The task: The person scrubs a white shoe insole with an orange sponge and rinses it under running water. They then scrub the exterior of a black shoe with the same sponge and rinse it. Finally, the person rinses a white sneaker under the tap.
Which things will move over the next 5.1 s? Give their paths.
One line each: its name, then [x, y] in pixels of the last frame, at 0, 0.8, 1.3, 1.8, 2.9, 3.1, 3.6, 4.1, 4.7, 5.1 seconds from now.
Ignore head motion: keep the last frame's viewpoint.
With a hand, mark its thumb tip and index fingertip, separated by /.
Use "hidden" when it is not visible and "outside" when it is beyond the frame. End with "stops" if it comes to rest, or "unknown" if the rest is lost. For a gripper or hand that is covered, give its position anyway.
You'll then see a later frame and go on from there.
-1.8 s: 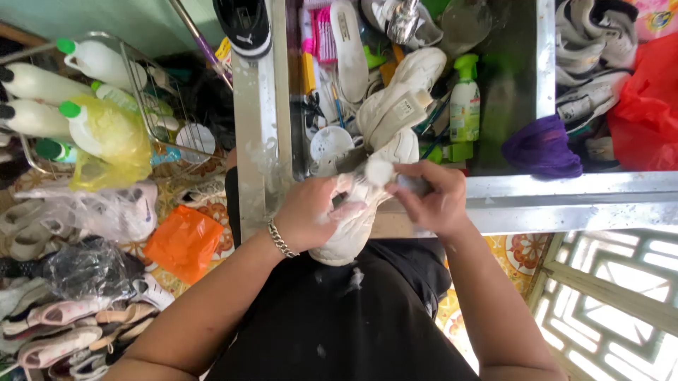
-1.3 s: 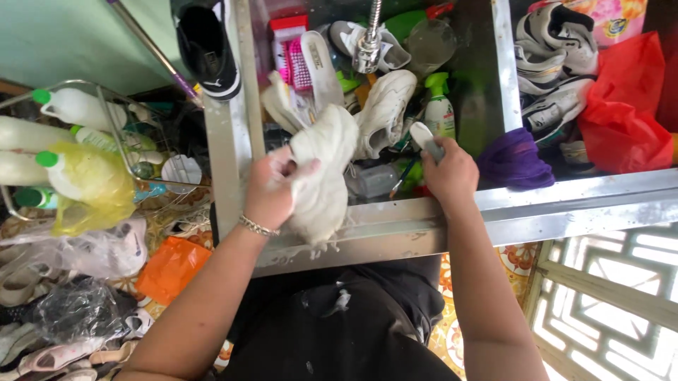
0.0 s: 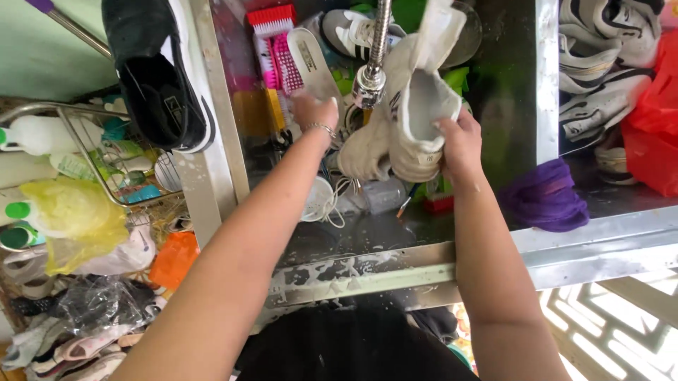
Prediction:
white insole: [312, 68] [336, 97] [295, 172] [272, 242] [401, 249] [414, 241] [412, 243] [405, 246] [400, 248] [406, 248]
orange scrub brush: hidden hidden hidden [318, 147] [451, 242] [411, 263] [467, 240] [430, 266] [409, 257] [457, 233]
white sneaker with NY logo and loose tongue: [421, 111] [453, 102] stops
left hand: [333, 98]/[308, 94] [319, 75]/[300, 55] [259, 199]/[265, 175] [231, 309]/[230, 264] [372, 288]/[374, 259] [381, 281]/[379, 252] [380, 283]/[378, 251] [378, 283]/[377, 252] stops
right hand: [433, 124]/[437, 105] [440, 119]/[431, 111] [364, 81]/[375, 71] [330, 152]/[326, 127] [441, 255]/[442, 237] [419, 275]/[412, 260] [451, 255]/[450, 246] [425, 277]/[423, 263] [411, 266]/[411, 257] [441, 249]/[441, 245]

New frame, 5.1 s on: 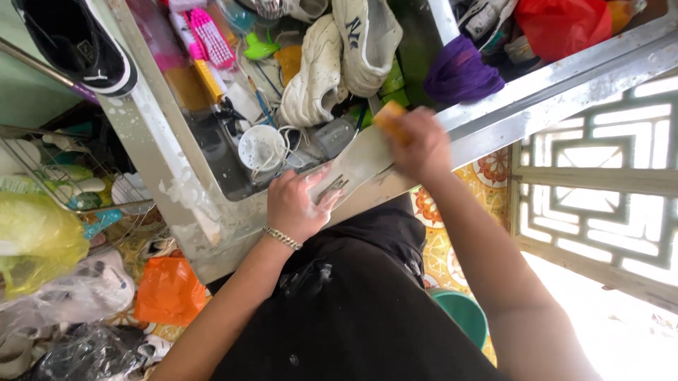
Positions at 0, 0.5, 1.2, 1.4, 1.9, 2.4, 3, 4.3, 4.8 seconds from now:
white insole: [358, 161] [367, 150] [357, 162] [354, 164] [369, 156] [345, 150] [346, 174] [342, 167] [371, 160]
orange scrub brush: [391, 120] [342, 162] [380, 142] [362, 148] [406, 113] [433, 109] [368, 135] [402, 115] [410, 111]
left hand: [338, 195]/[328, 168] [337, 194]/[325, 170] [338, 192]/[326, 168] [338, 191]/[326, 167] [336, 193]/[325, 167] [319, 177]/[310, 161] [327, 196]/[321, 135] [321, 183]/[314, 159] [356, 177]/[343, 149]
right hand: [383, 140]/[381, 136] [351, 166]/[345, 160] [377, 160]/[375, 144] [368, 153]/[366, 140] [390, 133]/[389, 123] [415, 114]/[435, 89] [378, 181]/[350, 133] [398, 125]/[395, 93] [400, 133]/[394, 115]

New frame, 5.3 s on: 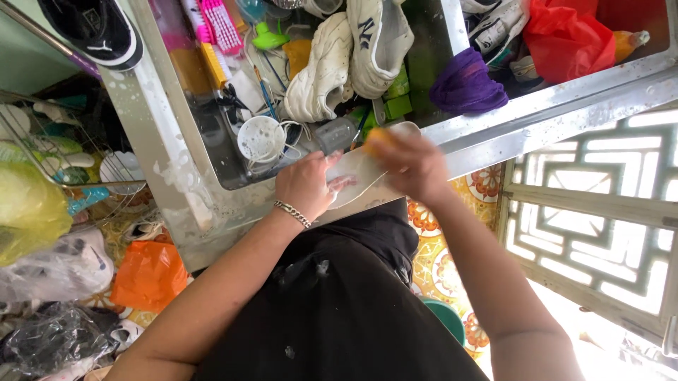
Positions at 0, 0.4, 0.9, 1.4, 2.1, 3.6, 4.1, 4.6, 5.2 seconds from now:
orange scrub brush: [381, 144] [410, 114] [383, 150] [374, 151] [359, 146] [369, 142] [349, 148] [399, 122] [420, 121]
right hand: [380, 159]/[373, 142] [402, 139]/[391, 128] [388, 168]/[379, 154] [392, 161]/[382, 149] [364, 161]/[355, 145] [373, 163]/[362, 145] [368, 156]/[354, 149] [392, 149]/[384, 135] [410, 145]/[404, 126]

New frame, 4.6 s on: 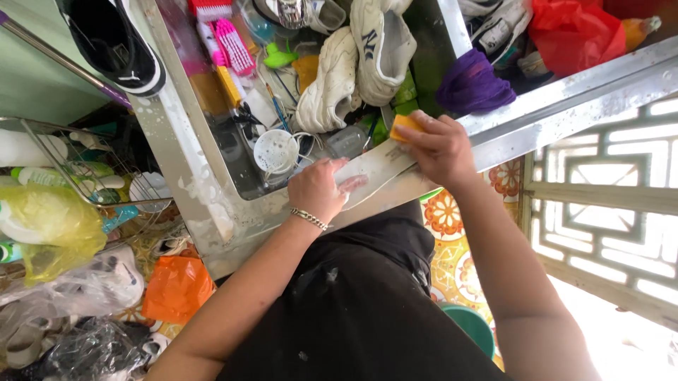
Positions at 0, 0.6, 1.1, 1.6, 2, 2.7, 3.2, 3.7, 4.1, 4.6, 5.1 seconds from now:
white insole: [371, 169] [376, 168] [313, 103] [296, 79] [307, 89] [308, 58] [300, 36] [253, 51] [225, 17] [231, 7] [237, 31]
orange scrub brush: [406, 128] [426, 125] [397, 75] [329, 72] [278, 70] [278, 70] hidden hidden hidden hidden hidden
left hand: [362, 182]/[344, 164] [361, 182]/[344, 162] [302, 123]/[287, 118] [284, 91]/[287, 95] [295, 98]/[292, 101] [284, 81]/[285, 87] [249, 41]/[252, 41] [269, 43]/[270, 53] [252, 28]/[249, 32] [235, 39]/[229, 13] [238, 79]/[217, 49]
right hand: [399, 154]/[390, 141] [417, 149]/[410, 131] [391, 71]/[387, 54] outside [319, 4]/outside [323, 29]/[321, 21] [328, 28]/[358, 1] [303, 51]/[302, 52] [309, 45]/[296, 51] [279, 50]/[281, 69] [292, 153]/[280, 138]

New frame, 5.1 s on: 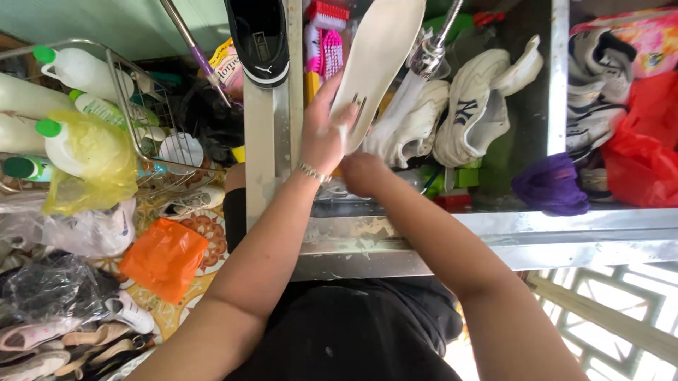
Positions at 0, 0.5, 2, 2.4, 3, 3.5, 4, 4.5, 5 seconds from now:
white insole: [376, 64] [385, 192] [423, 199] [419, 210] [416, 213] [425, 211] [419, 217] [428, 210] [418, 214]
orange scrub brush: hidden [458, 174] [403, 214] [419, 207] [428, 209] [414, 210] [452, 196] [415, 221] [459, 209]
left hand: [357, 106]/[347, 70] [367, 222]/[364, 189] [398, 226]/[400, 209] [396, 231]/[402, 215] [401, 230]/[403, 213] [405, 232]/[407, 213] [401, 230]/[405, 210] [398, 227]/[409, 213] [397, 234]/[407, 212]
right hand: [353, 178]/[345, 159] [441, 183]/[457, 156] [401, 218]/[405, 200] [407, 215]/[410, 196] [416, 219]/[419, 203] [413, 217]/[416, 200] [433, 206]/[437, 192] [412, 226]/[418, 213] [443, 219]/[452, 205]

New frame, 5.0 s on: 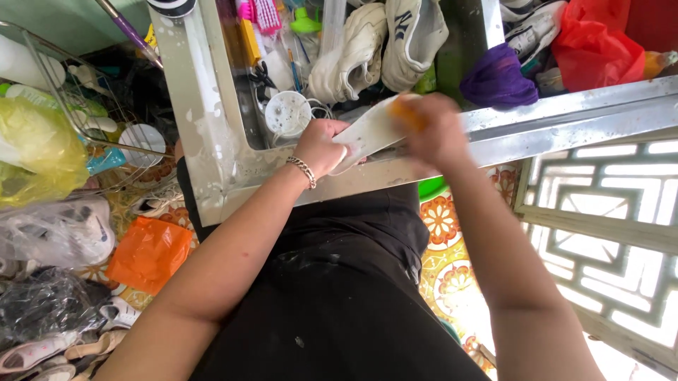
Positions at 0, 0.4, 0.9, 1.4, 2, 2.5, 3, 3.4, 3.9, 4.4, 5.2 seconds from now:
white insole: [371, 131] [382, 126] [381, 128] [384, 126] [367, 136] [372, 133] [379, 122] [346, 70] [326, 45] [340, 7] [343, 11]
orange scrub brush: [407, 114] [374, 133] [427, 98] [365, 130] [385, 110] [402, 104] [366, 129] [437, 57] [368, 26] outside [388, 2]
left hand: [352, 155]/[360, 133] [350, 152]/[361, 131] [356, 154]/[363, 133] [352, 153]/[360, 135] [351, 155]/[364, 137] [349, 156]/[361, 131] [352, 151]/[363, 130] [330, 109]/[324, 90] [318, 74]/[307, 58] [319, 31]/[310, 40] [330, 51]/[327, 17]
right hand: [394, 128]/[398, 110] [380, 131]/[377, 121] [410, 110]/[416, 96] [366, 129]/[365, 116] [380, 119]/[384, 103] [386, 115]/[391, 100] [374, 137]/[370, 115] [426, 56]/[443, 38] [346, 22]/[356, 30] outside [362, 1]/[375, 6]

